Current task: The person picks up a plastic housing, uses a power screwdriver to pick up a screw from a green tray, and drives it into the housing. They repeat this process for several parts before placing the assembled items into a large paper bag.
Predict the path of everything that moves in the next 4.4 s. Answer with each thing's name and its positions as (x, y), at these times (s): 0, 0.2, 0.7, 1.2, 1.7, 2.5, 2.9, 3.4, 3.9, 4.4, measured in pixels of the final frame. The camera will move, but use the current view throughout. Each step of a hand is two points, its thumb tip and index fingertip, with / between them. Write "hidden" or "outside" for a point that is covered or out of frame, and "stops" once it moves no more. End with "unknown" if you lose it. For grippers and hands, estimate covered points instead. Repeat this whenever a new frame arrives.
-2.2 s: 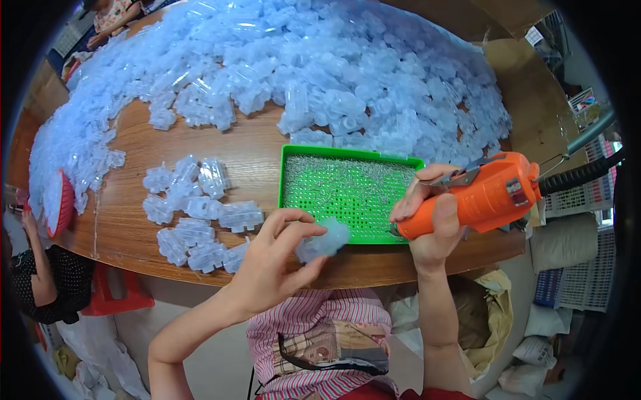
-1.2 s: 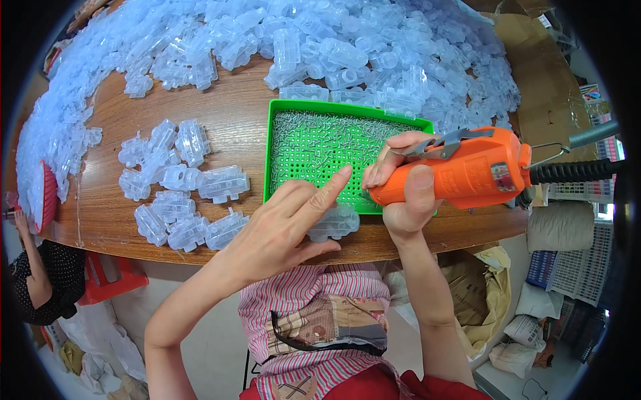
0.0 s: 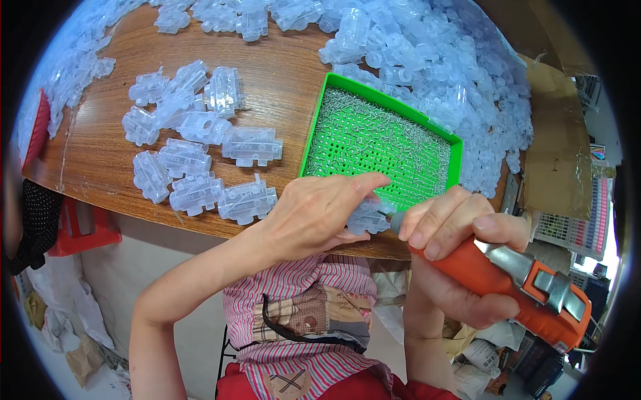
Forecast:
orange power screwdriver: (501, 280) (494, 287) (455, 295) (539, 177) (561, 58) stops
translucent plastic housing: (369, 216) (371, 217) (370, 219) (370, 207) (391, 184) (411, 191) (411, 189) (393, 200) (397, 224) (379, 206)
left hand: (362, 233)/(384, 182) (365, 233)/(382, 184) (370, 230)/(387, 189) (357, 223)/(385, 168) (366, 192)/(393, 272) (387, 219)/(408, 152) (384, 216)/(408, 154) (366, 241)/(392, 169) (375, 254)/(379, 204) (377, 214)/(379, 190)
right hand: (503, 338)/(488, 224) (505, 342)/(490, 229) (461, 354)/(439, 245) (549, 170)/(500, 114) (396, 214)/(407, 154) (416, 207)/(416, 154) (420, 199)/(416, 153) (419, 211)/(405, 156) (413, 242)/(409, 193) (448, 182)/(450, 153)

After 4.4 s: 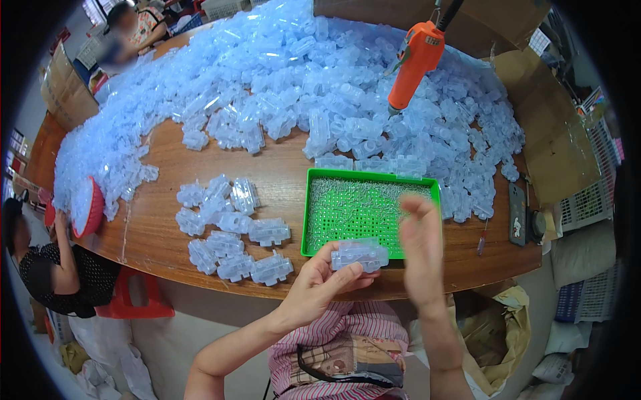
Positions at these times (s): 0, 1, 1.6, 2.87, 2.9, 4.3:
orange power screwdriver: (416, 65) (420, 248) (373, 281) (454, 187) (455, 188) (463, 191)
translucent plastic housing: (359, 256) (367, 265) (367, 264) (253, 207) (256, 208) (251, 212)
left hand: (355, 262)/(359, 245) (366, 273)/(369, 265) (369, 274)/(368, 268) (253, 214)/(236, 195) (258, 215)/(239, 196) (309, 267)/(307, 223)
right hand: (400, 223)/(408, 198) (500, 265)/(429, 221) (423, 349)/(394, 266) (450, 179)/(442, 164) (446, 180)/(438, 166) (453, 196)/(429, 184)

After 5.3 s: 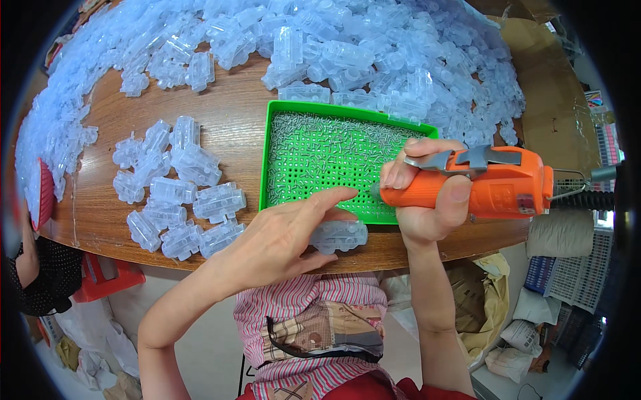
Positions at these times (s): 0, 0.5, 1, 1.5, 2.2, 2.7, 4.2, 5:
orange power screwdriver: (471, 185) (465, 193) (455, 301) (416, 324) (534, 212) (519, 209) (472, 188) (454, 297)
translucent plastic housing: (338, 235) (338, 235) (336, 233) (334, 235) (238, 141) (231, 161) stops
translucent plastic housing: (200, 71) (200, 71) (200, 71) (200, 71) (200, 71) (201, 68) (339, 233) (339, 234)
left hand: (334, 262)/(348, 191) (334, 264)/(328, 196) (337, 260)/(329, 189) (341, 260)/(334, 201) (256, 158)/(245, 106) (208, 86)/(198, 53) (338, 261)/(329, 214) (338, 252)/(335, 216)
right hand: (460, 181)/(414, 149) (478, 209)/(414, 151) (489, 386)/(433, 264) outside/(380, 285) (573, 224)/(514, 159) (543, 221)/(485, 157) (479, 187)/(423, 145) (468, 391)/(424, 267)

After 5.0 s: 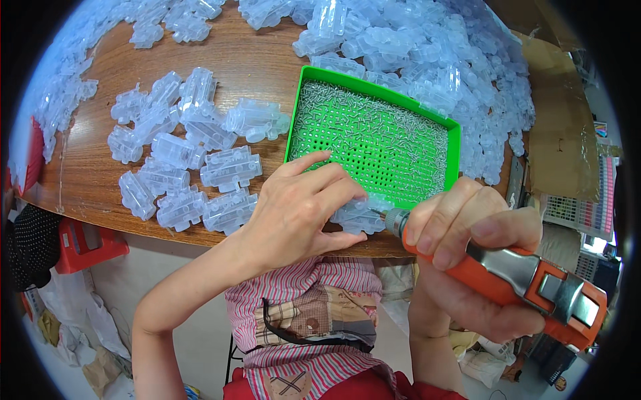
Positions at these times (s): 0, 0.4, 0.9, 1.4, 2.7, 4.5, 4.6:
orange power screwdriver: (506, 280) (472, 302) (567, 246) (557, 239) (552, 222) (511, 313) (509, 314)
translucent plastic housing: (360, 215) (361, 216) (348, 157) (242, 97) (234, 92) stops
translucent plastic housing: hidden hidden hidden hidden (345, 205) (358, 214) (359, 214)
left hand: (354, 233)/(357, 195) (355, 233)/(362, 195) (350, 180)/(333, 132) (239, 124)/(223, 84) (343, 235)/(373, 159) (348, 233)/(353, 180) (348, 233)/(353, 181)
right hand: (509, 372)/(482, 250) (458, 390)/(438, 265) (600, 276)/(575, 195) (564, 253)/(528, 189) (550, 240)/(499, 173) outside/(499, 288) outside/(494, 285)

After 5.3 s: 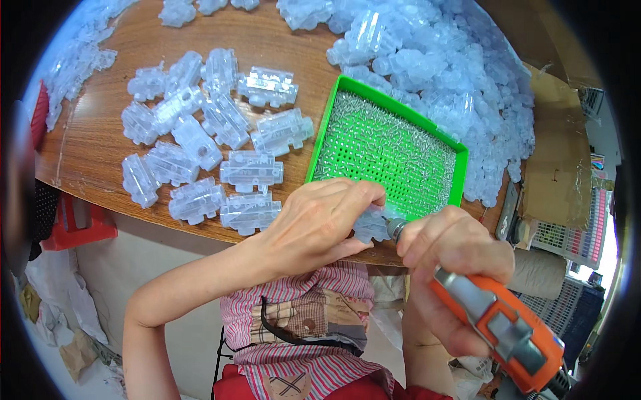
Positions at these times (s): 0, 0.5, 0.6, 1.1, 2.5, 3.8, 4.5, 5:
orange power screwdriver: (491, 315) (518, 164) (523, 145) (531, 75) stops
translucent plastic housing: (375, 224) (402, 194) (411, 194) (441, 238) (414, 235) (447, 231) (455, 244) (423, 179)
left hand: (365, 240)/(379, 200) (393, 243)/(395, 150) (396, 249)/(399, 137) (411, 288)/(448, 202) (385, 179)/(380, 215) (430, 270)/(444, 189) (430, 275)/(449, 210) (388, 221)/(382, 85)
right hand: (469, 380)/(466, 261) (513, 174)/(508, 138) (493, 185)/(514, 157) (418, 289)/(483, 191) (411, 279)/(462, 199) (447, 265)/(463, 195) (444, 283)/(490, 223) unknown

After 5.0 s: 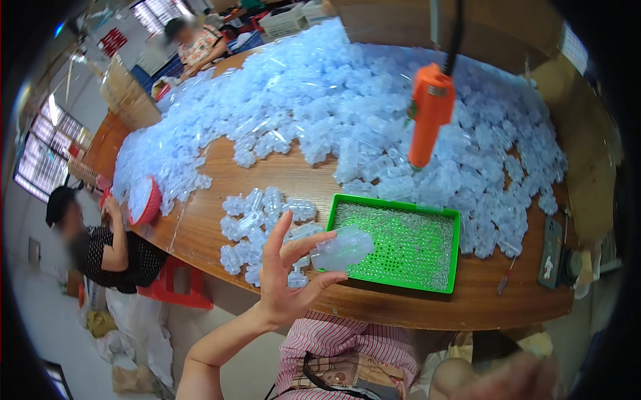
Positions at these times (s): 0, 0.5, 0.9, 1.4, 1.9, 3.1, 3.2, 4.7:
orange power screwdriver: (429, 113) (429, 113) (429, 113) (429, 113) (429, 113) (429, 113) (429, 113) (430, 239)
translucent plastic housing: (342, 249) (228, 225) (270, 226) stops
translucent plastic housing: (245, 157) (245, 157) (245, 157) (246, 158) (281, 177) (384, 288) (383, 288) (376, 291)
left hand: (338, 278)/(283, 215) (240, 237)/(210, 216) (270, 231)/(260, 211) (248, 170)/(239, 151) (276, 193)/(265, 174) (369, 308)/(380, 280) stops

